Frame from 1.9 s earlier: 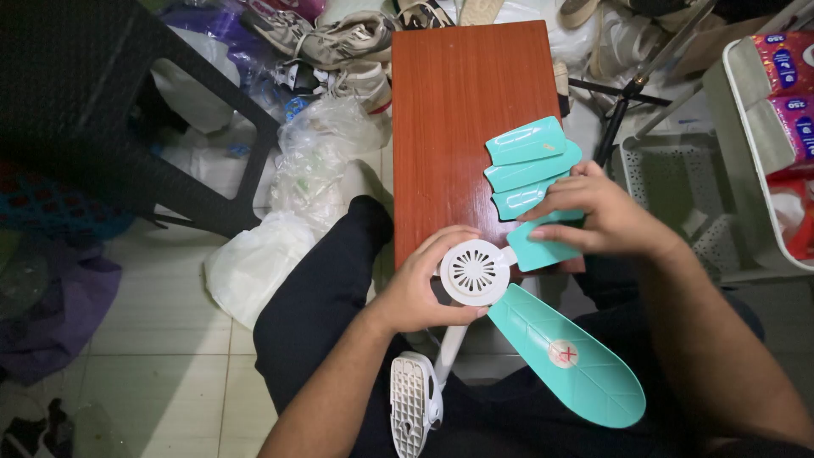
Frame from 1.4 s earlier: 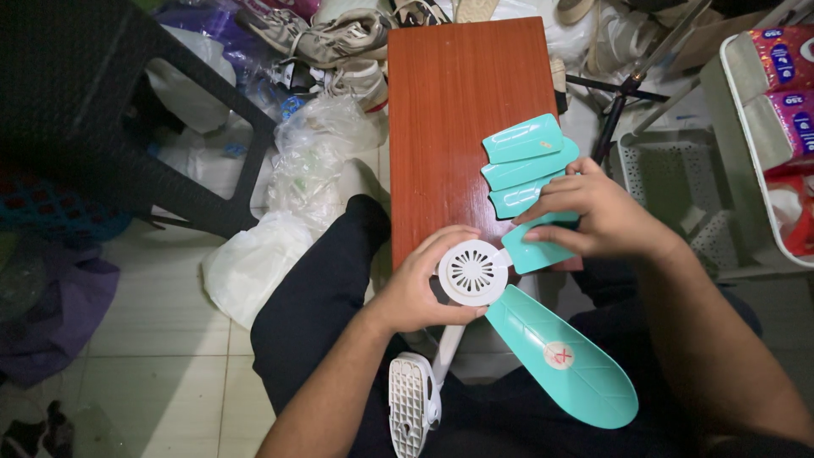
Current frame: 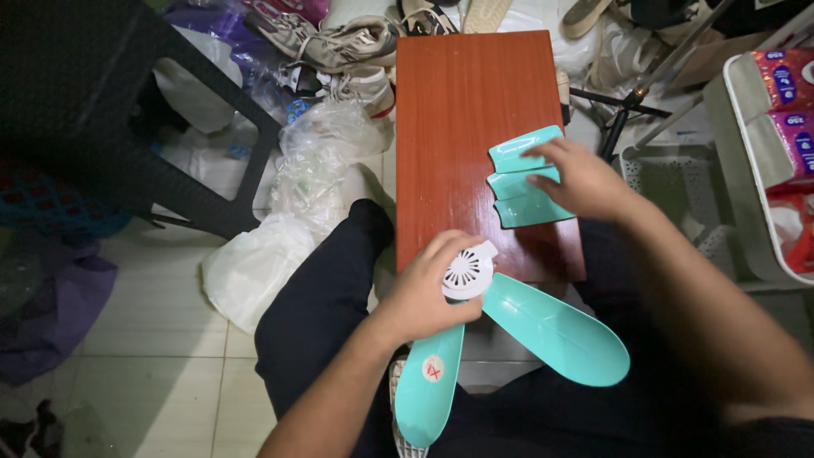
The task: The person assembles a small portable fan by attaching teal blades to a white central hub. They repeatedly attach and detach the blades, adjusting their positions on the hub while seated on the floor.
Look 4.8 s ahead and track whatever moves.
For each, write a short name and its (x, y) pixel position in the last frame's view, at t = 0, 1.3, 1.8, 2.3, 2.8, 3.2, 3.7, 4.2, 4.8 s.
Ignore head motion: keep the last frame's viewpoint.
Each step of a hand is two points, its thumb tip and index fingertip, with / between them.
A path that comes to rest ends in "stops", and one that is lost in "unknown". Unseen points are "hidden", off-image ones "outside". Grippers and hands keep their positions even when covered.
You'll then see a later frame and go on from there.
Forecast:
white fan hub with stand: (466, 271) (465, 271) (466, 270) (467, 269) (470, 271) (471, 270) (475, 276) (470, 267) (486, 273)
teal blade with round red sticker: (429, 375) (427, 377) (428, 377) (427, 376) (428, 377) (428, 375) (426, 375) (412, 365) (399, 336)
teal rounded fan blade: (557, 332) (559, 335) (563, 339) (563, 340) (566, 343) (564, 342) (561, 350) (545, 358) (510, 380)
teal blade with broken tip: (523, 150) (553, 186) (550, 218) (532, 238) (534, 240) (535, 241) (531, 249) (532, 252) (585, 289)
teal rounded fan blade: (519, 183) (519, 183) (519, 183) (519, 183) (519, 183) (519, 183) (519, 183) (519, 183) (536, 172)
left hand: (477, 301)/(481, 242) (477, 300)/(478, 244) (482, 302)/(470, 238) (484, 302)/(469, 240) (486, 304)/(472, 242) (487, 304)/(472, 243) (491, 306)/(478, 254) (494, 303)/(459, 232) (487, 319)/(487, 241)
right hand: (531, 182)/(528, 158) (546, 194)/(555, 190) (537, 198)/(519, 199) (522, 240)/(514, 225) (522, 242)/(516, 229) (522, 246)/(516, 232) (515, 255)/(508, 240) (519, 252)/(513, 238) (536, 182)/(532, 153)

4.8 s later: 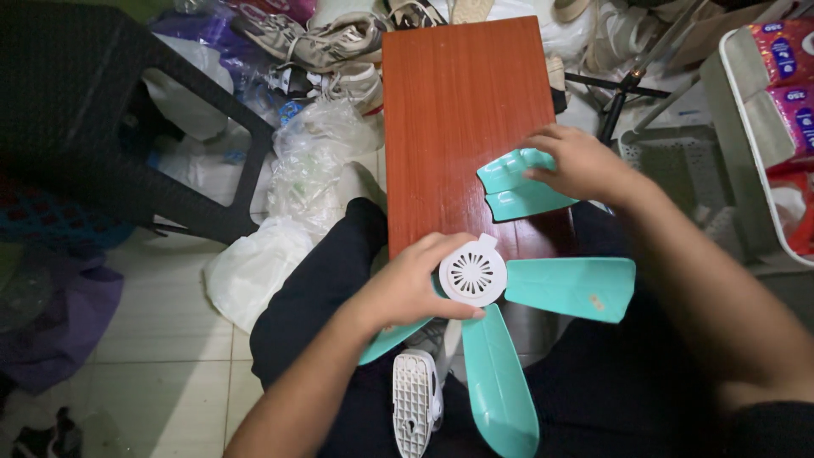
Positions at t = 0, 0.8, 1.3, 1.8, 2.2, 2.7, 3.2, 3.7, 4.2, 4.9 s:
teal blade with round red sticker: (388, 340) (346, 286) (367, 284) (361, 283) (360, 280) (360, 277) (362, 276) (361, 277) (368, 274) (377, 248)
teal rounded fan blade: (499, 380) (456, 386) (439, 387) (431, 383) (429, 382) (427, 379) (427, 380) (427, 380) (425, 378) (409, 366)
teal blade with broken tip: (572, 286) (571, 333) (559, 341) (544, 332) (544, 333) (543, 334) (545, 336) (544, 337) (540, 350) (527, 362)
teal rounded fan blade: (516, 169) (548, 148) (552, 176) (543, 225) (535, 231) (519, 252) (525, 244) (525, 247) (527, 253) (536, 268)
left hand: (475, 320)/(474, 240) (475, 331)/(491, 256) (487, 320)/(486, 256) (476, 312)/(477, 252) (476, 313)/(479, 249) (475, 314)/(479, 238) (477, 315)/(480, 236) (476, 317)/(480, 236) (484, 323)/(489, 235) (482, 322)/(481, 245)
right hand: (526, 176)/(521, 148) (551, 157)/(561, 146) (552, 180)/(556, 162) (530, 206)/(507, 214) (528, 228)/(515, 214) (510, 253)/(499, 239) (517, 243)/(506, 226) (515, 247)/(502, 230) (510, 261)/(508, 246) (523, 268)/(519, 253)

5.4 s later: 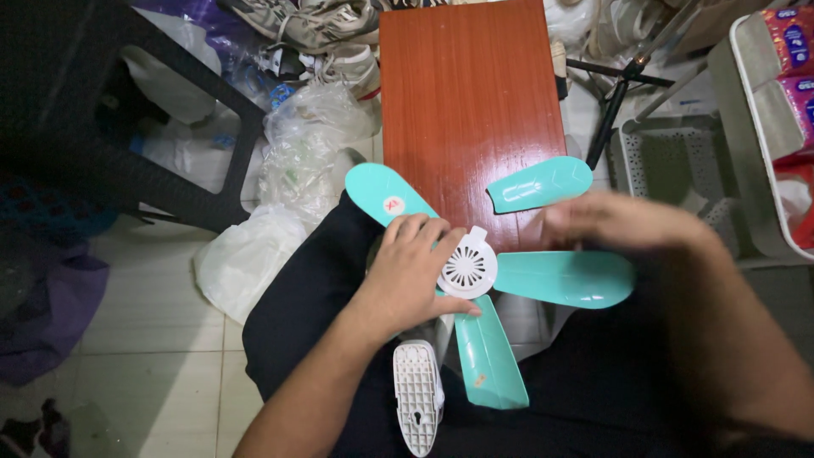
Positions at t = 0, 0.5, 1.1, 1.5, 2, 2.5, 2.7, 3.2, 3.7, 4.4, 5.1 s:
white fan hub with stand: (467, 267) (466, 267) (469, 266) (469, 268) (472, 267) (473, 267) (473, 267) (476, 271) (477, 282) (469, 283) (436, 241)
teal blade with round red sticker: (388, 201) (407, 192) (431, 181) (431, 181) (436, 179) (438, 179) (438, 178) (440, 181) (443, 200) (441, 185) (475, 156)
teal rounded fan blade: (373, 326) (340, 296) (350, 273) (351, 273) (352, 268) (353, 267) (354, 266) (356, 270) (369, 278) (353, 268) (365, 173)
teal blade with broken tip: (488, 356) (465, 360) (445, 358) (444, 360) (443, 359) (443, 359) (442, 359) (444, 363) (445, 367) (436, 367) (336, 284)
teal rounded fan blade: (565, 277) (564, 301) (558, 322) (558, 323) (558, 326) (558, 326) (558, 327) (561, 331) (565, 341) (560, 353) (448, 340)
teal rounded fan blade: (539, 184) (527, 186) (530, 172) (535, 187) (537, 226) (534, 233) (536, 234) (550, 227) (557, 222) (557, 225) (486, 269)
left hand: (474, 315)/(463, 232) (463, 321)/(472, 233) (464, 317)/(486, 253) (467, 315)/(488, 253) (469, 310)/(482, 242) (469, 311)/(484, 243) (469, 311)/(485, 243) (470, 317)/(486, 248) (469, 322)/(489, 259) (460, 307)/(434, 253) (459, 282)/(427, 209)
right hand: (547, 225)/(528, 229) (529, 200)/(529, 164) (551, 179)/(558, 180) (544, 183)/(546, 169) (526, 219)/(524, 217) (518, 234)/(518, 223) (518, 235)/(518, 223) (515, 238)/(519, 226) (504, 250)/(504, 240) (510, 253)/(509, 241) (489, 237)/(495, 230)

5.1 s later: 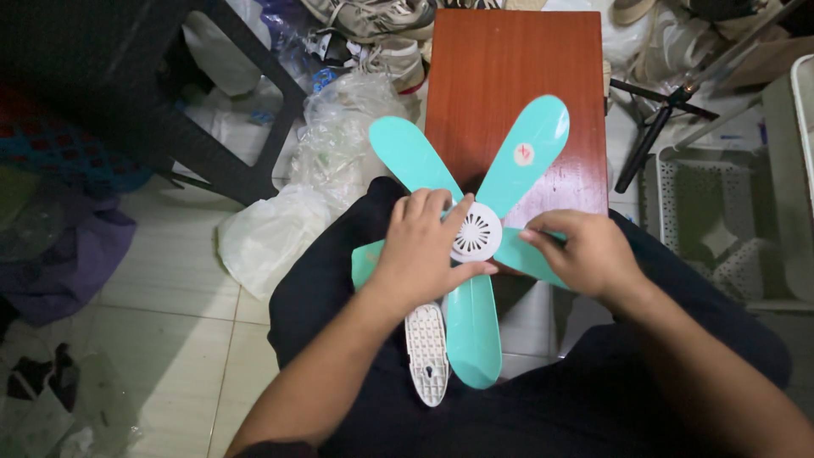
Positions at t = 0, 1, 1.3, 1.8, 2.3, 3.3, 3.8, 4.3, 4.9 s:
white fan hub with stand: (473, 233) (481, 236) (490, 241) (498, 249) (503, 255) (500, 255) (509, 256) (498, 257) (498, 262)
teal blade with round red sticker: (524, 154) (551, 168) (562, 173) (596, 186) (617, 187) (637, 208) (638, 172) (602, 194) (607, 209)
teal rounded fan blade: (412, 158) (439, 153) (450, 154) (475, 165) (480, 165) (493, 153) (470, 159) (475, 166) (480, 170)
teal blade with broken tip: (370, 262) (385, 246) (386, 247) (401, 241) (398, 244) (388, 222) (399, 255) (396, 242) (394, 242)
teal rounded fan blade: (473, 331) (453, 334) (459, 335) (458, 342) (457, 348) (426, 346) (471, 354) (447, 349) (442, 351)
teal rounded fan blade: (537, 257) (569, 289) (572, 294) (586, 321) (588, 331) (570, 347) (601, 320) (576, 328) (568, 336)
left hand: (490, 276)/(468, 201) (496, 268)/(491, 197) (503, 273)/(487, 204) (514, 288)/(508, 208) (515, 292)/(513, 219) (501, 295)/(513, 220) (523, 293)/(510, 208) (502, 294)/(503, 215) (505, 297)/(504, 229)
right hand: (525, 237)/(530, 231) (538, 224)/(499, 185) (540, 236)/(508, 195) (543, 251)/(517, 216) (547, 258)/(517, 224) (538, 264)/(525, 223) (551, 252)/(524, 219) (535, 259)/(510, 224) (535, 266)/(512, 230)

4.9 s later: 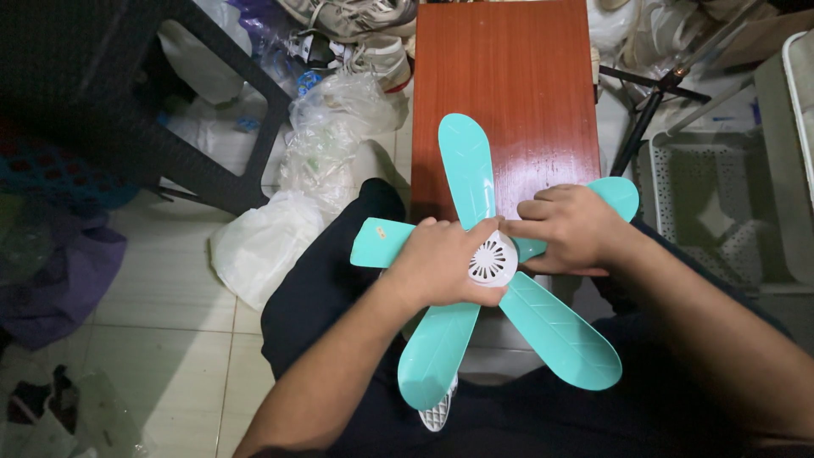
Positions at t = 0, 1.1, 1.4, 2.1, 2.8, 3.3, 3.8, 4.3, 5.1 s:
white fan hub with stand: (490, 260) (473, 250) (471, 250) (476, 254) (483, 249) (486, 248) (487, 248) (488, 248) (477, 244)
teal blade with round red sticker: (588, 210) (568, 195) (559, 197) stops
teal rounded fan blade: (467, 168) (449, 157) (445, 159) (483, 161) (522, 239) (574, 239) (574, 239) (578, 239) (577, 179)
teal blade with broken tip: (384, 244) (371, 235) (369, 235) (383, 205) (474, 165) (495, 161) (493, 161) (493, 161) (480, 159)
teal rounded fan blade: (436, 352) (421, 340) (418, 341) (403, 328) (373, 215) (390, 192) (389, 193) (389, 196) (378, 195)
teal rounded fan blade: (562, 332) (544, 323) (540, 322) (514, 343) (415, 349) (376, 301) (378, 302) (379, 303) (371, 302)
left hand: (497, 295)/(494, 226) (484, 286)/(473, 210) (479, 287)/(465, 222) (474, 295)/(496, 221) (496, 290)/(494, 222) (482, 261)/(498, 208) (481, 264)/(497, 208) (481, 263)/(495, 209) (466, 255)/(489, 205)
right hand: (527, 262)/(503, 227) (534, 196)/(520, 182) (530, 196)/(514, 181) (526, 202)/(502, 167) (519, 264)/(503, 221) (507, 268)/(505, 226) (506, 268)/(503, 225) (506, 269)/(503, 226) (557, 178)/(540, 155)

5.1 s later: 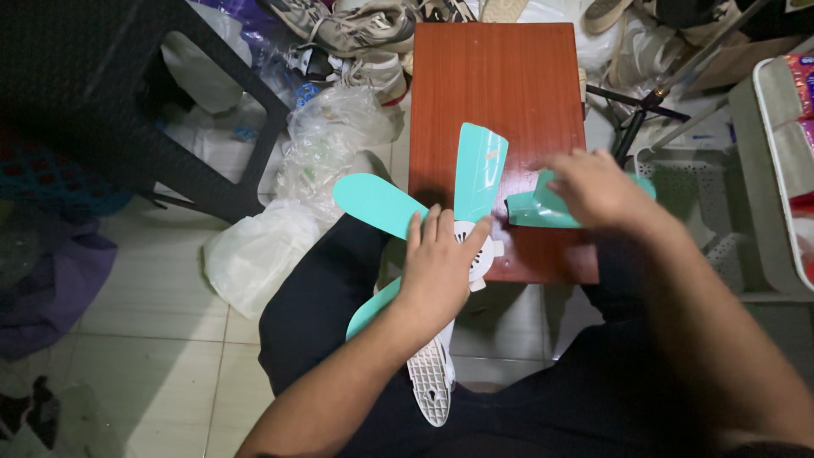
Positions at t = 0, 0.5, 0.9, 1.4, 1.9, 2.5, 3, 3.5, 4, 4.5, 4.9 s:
teal rounded fan blade: (572, 190) (560, 164) (557, 166) (554, 174) (554, 174) (554, 174) (554, 174) (554, 174) (554, 174) (554, 174) hidden
teal blade with broken tip: (478, 170) (480, 172) (482, 172) (517, 184) (530, 238) (527, 249) (543, 241) (563, 163) (557, 153) (550, 141) (544, 129)
teal rounded fan blade: (379, 205) (380, 206) (381, 206) (412, 175) (469, 158) (492, 161) (476, 158) (494, 164) (501, 166) (505, 168) (505, 187)
teal rounded fan blade: (371, 310) (372, 313) (371, 312) (365, 284) (378, 223) (390, 201) (380, 200) (388, 193) (394, 188) (397, 184) (407, 175)
left hand: (465, 263)/(487, 215) (473, 282)/(492, 216) (470, 283)/(478, 217) (471, 257)/(496, 226) (461, 262)/(500, 219) (471, 273)/(488, 218) (460, 281)/(475, 220) (491, 288)/(491, 223) (470, 279)/(497, 225) (466, 278)/(499, 224) (460, 273)/(501, 238)
right hand: (550, 190)/(534, 168) (520, 170)/(517, 159) (518, 174)/(517, 162) (570, 172)/(535, 115) (517, 264)/(497, 212) (505, 272)/(500, 230) (525, 264)/(510, 225) (560, 154)/(554, 145) (530, 138)/(529, 128) (529, 133)/(524, 115) (519, 227)/(495, 174)

